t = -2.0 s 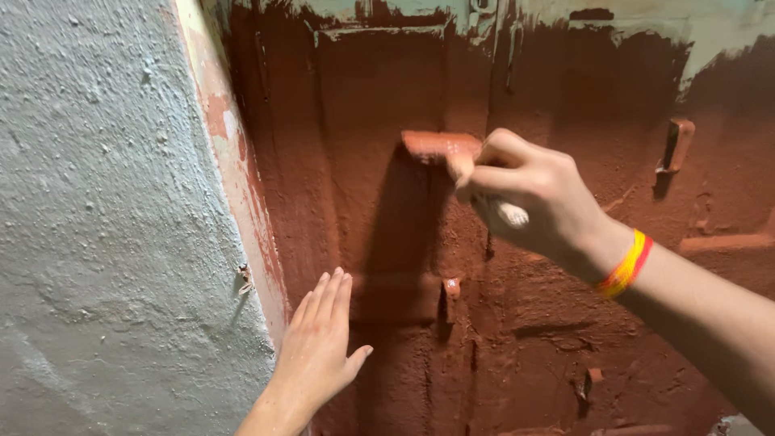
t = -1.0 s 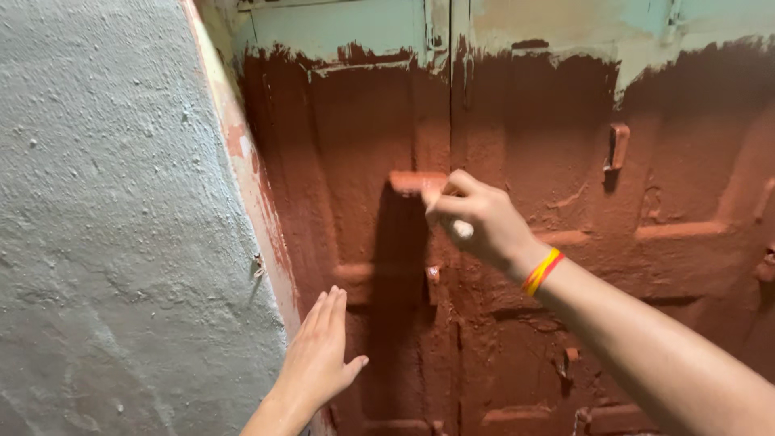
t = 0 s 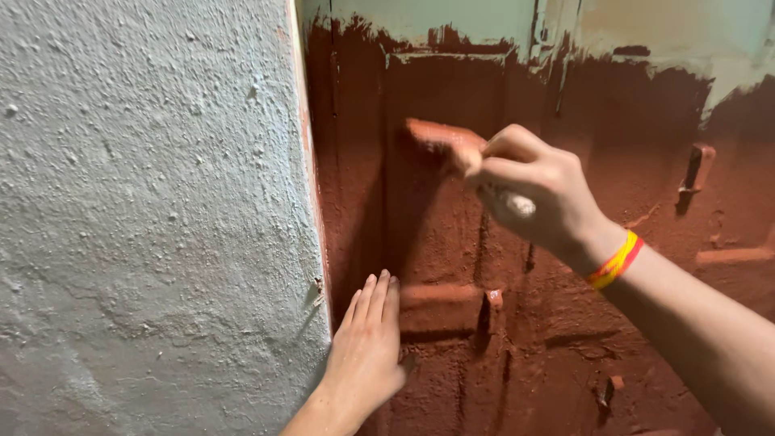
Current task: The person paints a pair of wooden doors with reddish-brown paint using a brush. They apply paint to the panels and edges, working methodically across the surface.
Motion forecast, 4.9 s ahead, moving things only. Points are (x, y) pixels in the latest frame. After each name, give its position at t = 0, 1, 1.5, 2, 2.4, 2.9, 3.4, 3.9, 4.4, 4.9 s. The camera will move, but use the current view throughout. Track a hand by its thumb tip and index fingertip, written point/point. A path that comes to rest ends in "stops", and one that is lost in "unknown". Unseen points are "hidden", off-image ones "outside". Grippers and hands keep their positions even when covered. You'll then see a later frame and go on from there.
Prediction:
wooden-handled paintbrush: (463, 151) (473, 204) (515, 210) (545, 273) (632, 113) (601, 276) (695, 156) (655, 236) (675, 233) (769, 142)
left hand: (397, 356)/(388, 278) (401, 354)/(379, 269) (421, 353)/(401, 270) (440, 360)/(421, 276) (446, 351)/(423, 271) (479, 328)/(461, 249) (515, 348)/(494, 266) (534, 331)/(519, 252) (543, 332)/(532, 257) (561, 325)/(544, 249)
right hand: (473, 182)/(472, 178) (483, 228)/(481, 225) (529, 258)/(525, 249) (569, 310)/(560, 302) (633, 146)/(637, 145) (623, 310)/(612, 299) (691, 179)/(699, 182) (667, 275)/(666, 270) (691, 253)/(684, 243) (763, 172)/(762, 168)

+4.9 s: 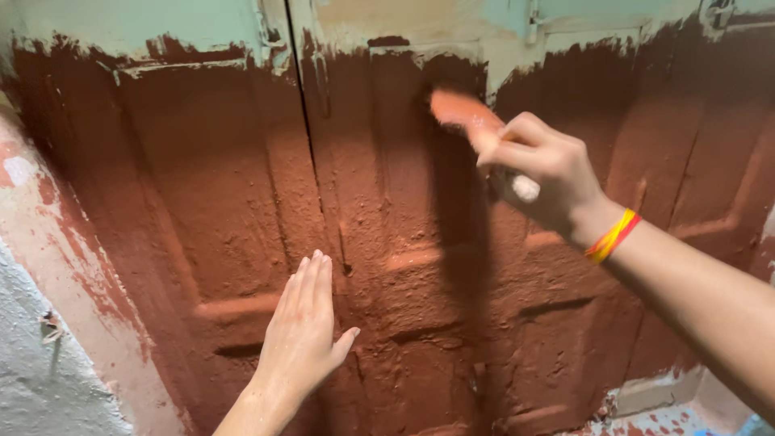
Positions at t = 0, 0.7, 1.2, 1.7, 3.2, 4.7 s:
wooden-handled paintbrush: (481, 131) (491, 145) (472, 199) (475, 164) (379, 256) (359, 247)
left hand: (352, 329)/(324, 255) (379, 322)/(352, 249) (327, 317)/(303, 242) (369, 309)/(346, 235) (292, 318)/(272, 242) (299, 320)/(265, 246)
right hand: (487, 161)/(476, 158) (505, 167)/(494, 165) (479, 232)/(472, 226) (485, 187)/(468, 182) (403, 302)/(385, 288) (383, 278)/(364, 269)

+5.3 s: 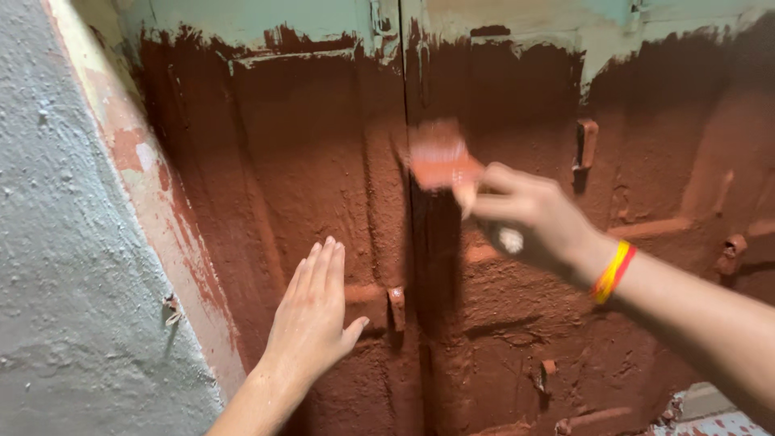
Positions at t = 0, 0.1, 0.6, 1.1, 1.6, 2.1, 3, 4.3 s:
wooden-handled paintbrush: (459, 180) (462, 222) (496, 163) (500, 201) (494, 187) (425, 232) (369, 158) (489, 223)
left hand: (360, 320)/(336, 242) (361, 323)/(338, 245) (393, 321)/(370, 244) (415, 317)/(388, 242) (427, 314)/(402, 236) (360, 325)/(333, 247) (330, 342)/(306, 266) (416, 296)/(394, 219)
right hand: (480, 222)/(461, 208) (485, 269)/(467, 251) (512, 193)/(502, 187) (528, 239)/(513, 230) (513, 220)/(498, 210) (457, 278)/(437, 261) (389, 196)/(378, 190) (501, 245)/(498, 242)

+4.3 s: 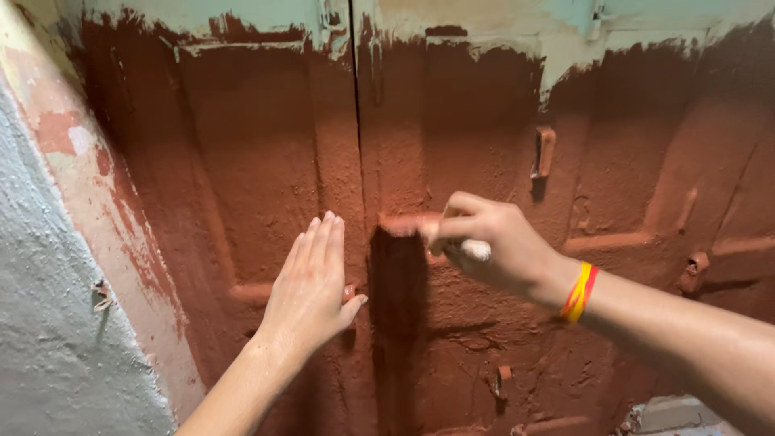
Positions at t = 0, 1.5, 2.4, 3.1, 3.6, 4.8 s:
wooden-handled paintbrush: (426, 228) (516, 217) (530, 259) (486, 191) (408, 247) (332, 173)
left hand: (359, 296)/(338, 217) (401, 298)/(386, 221) (446, 308)/(427, 236) (378, 314)/(360, 236) (332, 314)/(316, 237) (298, 333)/(275, 257)
right hand: (437, 250)/(432, 247) (537, 257)/(522, 245) (560, 303)/(546, 293) (498, 238)/(496, 225) (436, 289)/(414, 271) (372, 220)/(348, 215)

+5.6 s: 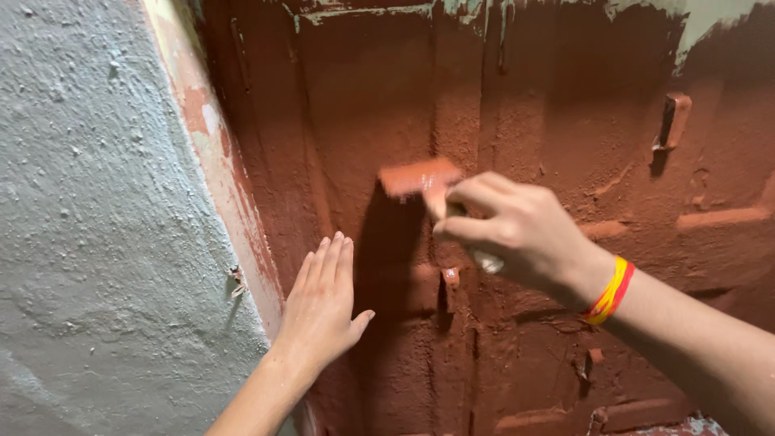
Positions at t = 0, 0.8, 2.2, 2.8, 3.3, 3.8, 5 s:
wooden-handled paintbrush: (434, 190) (400, 248) (505, 225) (577, 181) (573, 262) (562, 243) (679, 163)
left hand: (368, 314)/(346, 237) (351, 322)/(324, 241) (415, 299)/(400, 222) (439, 316)/(419, 236) (503, 306)/(485, 225) (494, 302)/(479, 218) (543, 279)/(534, 196)
right hand: (452, 219)/(443, 222) (423, 279)/(403, 272) (539, 280)/(519, 264) (603, 217)/(596, 212) (613, 308)/(593, 298) (595, 285)/(576, 275) (700, 210)/(698, 204)

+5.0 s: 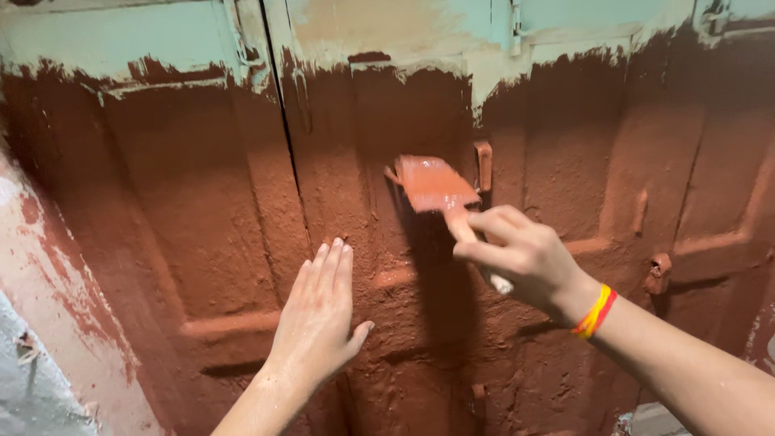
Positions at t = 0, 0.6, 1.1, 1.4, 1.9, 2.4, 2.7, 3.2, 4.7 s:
wooden-handled paintbrush: (452, 211) (482, 209) (428, 301) (387, 227) (367, 329) (393, 225) (456, 287) (556, 221) (444, 276)
left hand: (365, 323)/(345, 244) (377, 349)/(347, 274) (357, 365)/(335, 290) (317, 333)/(295, 259) (299, 343)/(282, 269) (304, 351)/(283, 276) (362, 352)/(344, 277) (448, 321)/(425, 247) (351, 373)/(331, 297)
right hand: (478, 253)/(464, 248) (516, 252)/(501, 245) (467, 344)/(444, 336) (411, 268)/(398, 262) (395, 382)/(373, 366) (421, 268)/(407, 259) (491, 325)/(470, 317) (584, 259)/(575, 256) (467, 322)/(454, 311)

